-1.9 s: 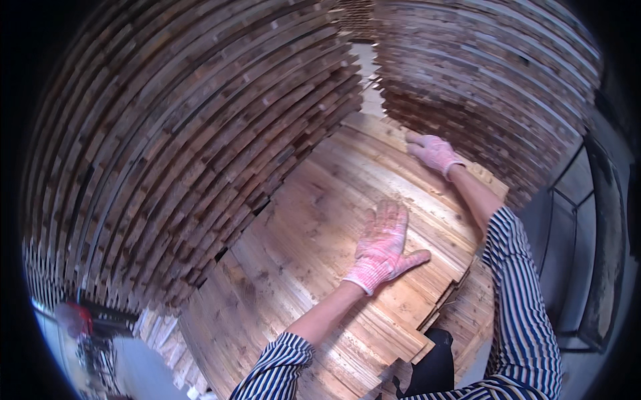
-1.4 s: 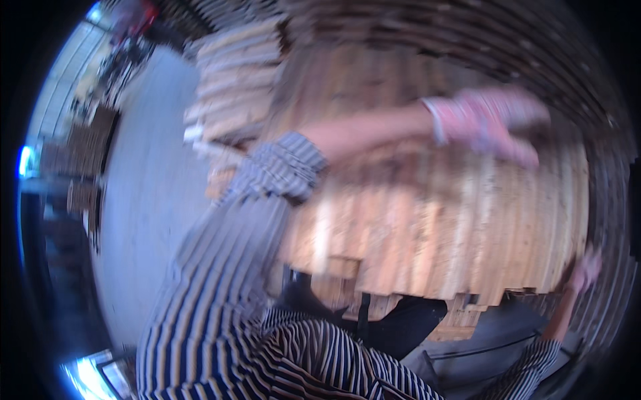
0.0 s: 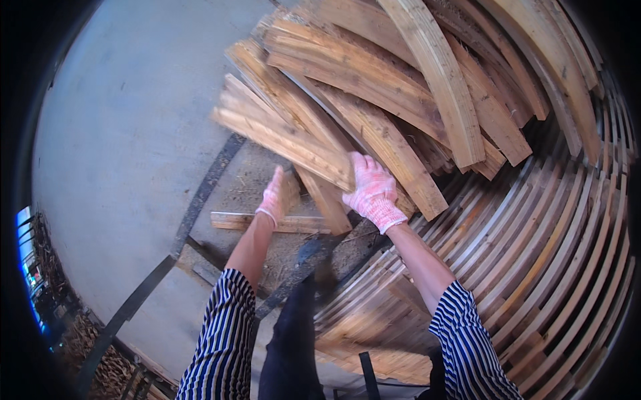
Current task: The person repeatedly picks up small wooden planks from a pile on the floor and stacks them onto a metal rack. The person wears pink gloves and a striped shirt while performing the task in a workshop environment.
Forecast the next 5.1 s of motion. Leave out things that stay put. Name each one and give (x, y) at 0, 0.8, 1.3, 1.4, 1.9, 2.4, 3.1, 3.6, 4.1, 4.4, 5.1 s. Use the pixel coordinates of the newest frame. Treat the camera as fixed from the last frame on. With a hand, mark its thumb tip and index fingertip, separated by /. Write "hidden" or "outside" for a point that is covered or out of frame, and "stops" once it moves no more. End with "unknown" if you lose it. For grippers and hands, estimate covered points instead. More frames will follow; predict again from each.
bundle of wooden planks: (285, 140) (277, 183) (281, 226) (285, 248) (317, 348) hidden hidden hidden hidden hidden (575, 373)
left hand: (278, 165)/(293, 173) (281, 201)/(287, 193) (276, 254)/(291, 250) (277, 270)/(291, 263) (305, 373)/(314, 355) unknown
right hand: (344, 191)/(354, 151) (306, 231)/(323, 199) (317, 281)/(322, 254) (309, 302)/(310, 270) (341, 399)/(336, 370) unknown

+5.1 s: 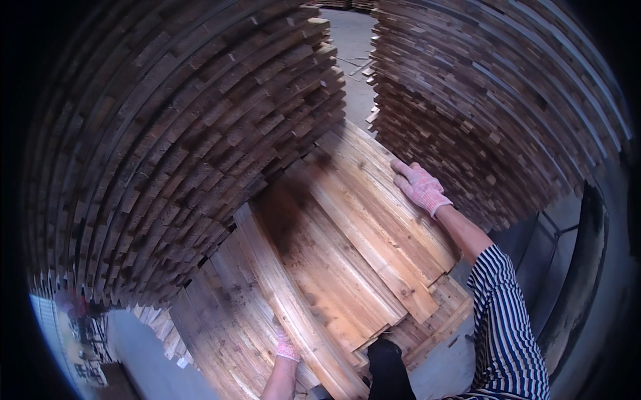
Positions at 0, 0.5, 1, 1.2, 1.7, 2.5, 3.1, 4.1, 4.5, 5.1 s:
bundle of wooden planks: (290, 305) (304, 301) (261, 305) (179, 293) (182, 228) hidden hidden hidden hidden hidden
pale wooden plank: hidden hidden hidden hidden hidden (265, 370) (277, 370) (283, 362) stops
pale wooden plank: hidden hidden hidden hidden hidden (381, 275) (404, 299) (381, 311) stops
brown wooden plank: hidden hidden hidden hidden hidden hidden hidden (146, 355) (150, 346) (202, 293)
brown wooden plank: hidden hidden hidden hidden hidden hidden hidden (162, 240) (154, 243) (312, 200)
left hand: (272, 316)/(301, 299) (292, 310)/(310, 293) (291, 332)/(309, 314) (223, 336)/(215, 297) (202, 255)/(191, 238) outside/(227, 380) (264, 393)/(246, 374) (175, 370)/(156, 358) (174, 365)/(152, 353) (208, 312)/(193, 287)
right hand: (396, 180)/(395, 165) (347, 247)/(351, 213) (299, 352)/(280, 297) (219, 364)/(194, 282) (211, 259)/(203, 223) (407, 284)/(378, 251) (424, 292)/(392, 281) (178, 280)/(170, 232) (170, 280)/(159, 237) (329, 206)/(299, 186)

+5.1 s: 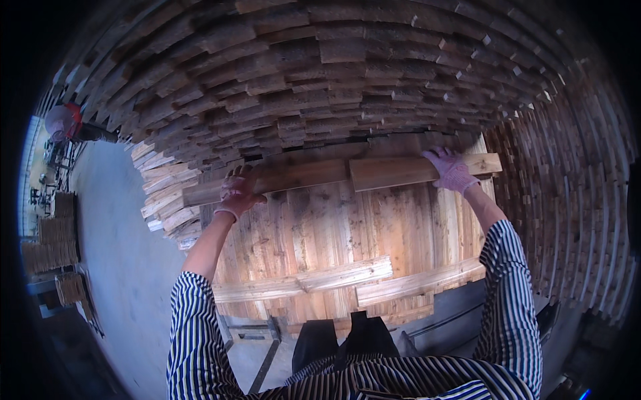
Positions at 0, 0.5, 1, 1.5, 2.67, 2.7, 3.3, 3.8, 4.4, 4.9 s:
pale wooden plank: (306, 283) (306, 283) (306, 283) (301, 281) (296, 272) (293, 274) (270, 281) stops
brown wooden plank: (268, 180) (280, 176) (298, 172) (259, 170) (259, 170) (259, 170) (259, 170) (259, 170) hidden hidden
brown wooden plank: (426, 168) (422, 166) (406, 157) (406, 157) (406, 157) (406, 157) (406, 157) (406, 157) hidden hidden
narrow wooden plank: hidden hidden (445, 214) (438, 227) (437, 240) (432, 240) (368, 309) hidden hidden hidden
left hand: (263, 201)/(260, 168) (267, 197)/(263, 166) (261, 194)/(254, 165) (294, 298)/(288, 267) (297, 278)/(295, 261) (295, 281)/(288, 261) outside outside outside outside
right hand: (438, 184)/(426, 152) (429, 176)/(420, 148) (423, 213)/(446, 196) (434, 212)/(455, 199) (424, 293)/(423, 259) (424, 293)/(423, 258) (280, 309)/(256, 283) (276, 312)/(252, 275) (241, 373)/(250, 368) (256, 378)/(260, 380)

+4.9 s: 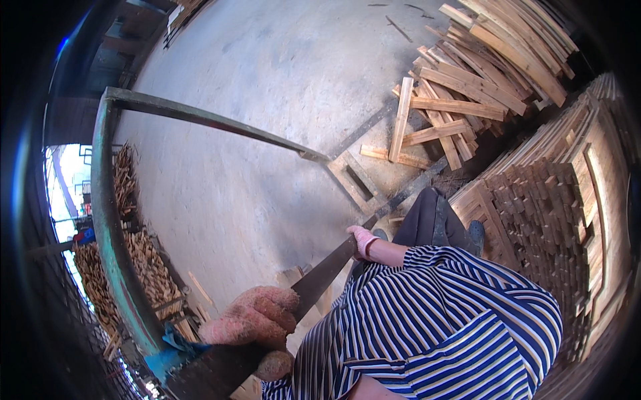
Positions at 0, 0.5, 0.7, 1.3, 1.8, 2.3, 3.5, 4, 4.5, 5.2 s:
short wooden plank: (401, 120) (401, 120) (401, 120) (401, 120) (401, 120) (399, 117) (347, 136) (366, 146) (380, 144) (403, 164)
knotty wooden plank: (395, 157) (395, 157) (395, 157) (395, 157) (395, 157) (395, 157) (403, 151) (399, 156) (402, 143) (412, 149)
left hand: (287, 345)/(274, 329) (225, 224)/(210, 199) (223, 217)/(215, 193) (242, 210)/(244, 190) (351, 220)/(355, 229) (408, 132)/(392, 131) (363, 140)/(352, 142) (379, 148)/(370, 153) (389, 143)/(383, 145) (392, 147)/(402, 149)
right hand: (348, 228)/(346, 235) (334, 203)/(334, 208) (335, 200)/(335, 204) (339, 199)/(336, 210) (440, 145)/(439, 150) (437, 146)/(442, 146) (403, 160)/(401, 155) (411, 159)/(401, 156) (403, 150)/(400, 147) (401, 142)/(402, 142)

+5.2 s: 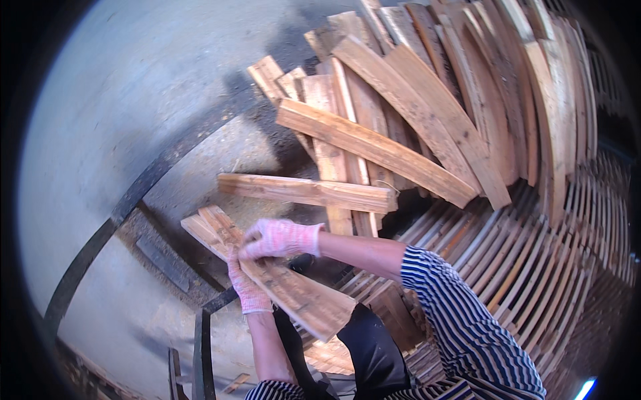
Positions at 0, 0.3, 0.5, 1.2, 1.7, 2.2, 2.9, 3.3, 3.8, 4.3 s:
short wooden plank: (255, 280) (254, 261) (244, 254) hidden hidden hidden hidden hidden hidden hidden
knotty wooden plank: (275, 270) (267, 252) (261, 248) hidden hidden hidden hidden hidden hidden hidden
tan wooden plank: (306, 191) (311, 197) (357, 186) hidden hidden hidden hidden hidden hidden hidden
bundle of wooden planks: hidden hidden hidden (313, 179) (296, 193) (305, 219) (490, 302) (585, 345) hidden hidden
left hand: (229, 245)/(250, 236) (235, 243)/(242, 236) (244, 244)/(244, 238) (300, 186)/(304, 178) (286, 197)/(297, 197) (289, 210)/(305, 212) (448, 396)/(412, 325) outside/(533, 364) unknown
right hand: (250, 250)/(249, 234) (306, 197)/(289, 174) (376, 192)/(361, 164) (336, 203)/(365, 181) (329, 215)/(343, 210) (341, 214)/(319, 209) (458, 388)/(466, 308) outside/(558, 359) unknown

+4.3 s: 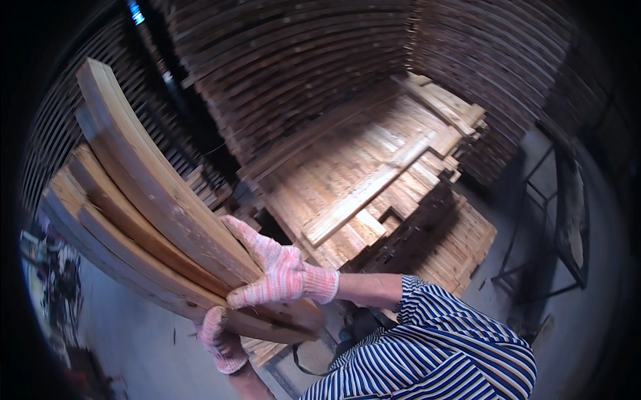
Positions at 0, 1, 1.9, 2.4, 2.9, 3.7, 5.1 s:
bundle of wooden planks: (180, 230) (371, 136) (421, 112) (412, 106) (416, 110) stops
bundle of wooden planks: hidden hidden (224, 253) (224, 253) (217, 260) (215, 283) (222, 85)
left hand: (218, 313)/(204, 281) (372, 105)/(369, 119) (184, 248)/(175, 255) (213, 289)/(223, 296) (225, 269)/(242, 264) (221, 281)/(236, 272) (246, 170)/(242, 152)
right hand: (235, 306)/(228, 215) (388, 126)/(380, 119) (427, 132)/(430, 108) (402, 126)/(402, 102) (231, 239)/(220, 223) (229, 273)/(231, 257) (261, 108)/(255, 104)

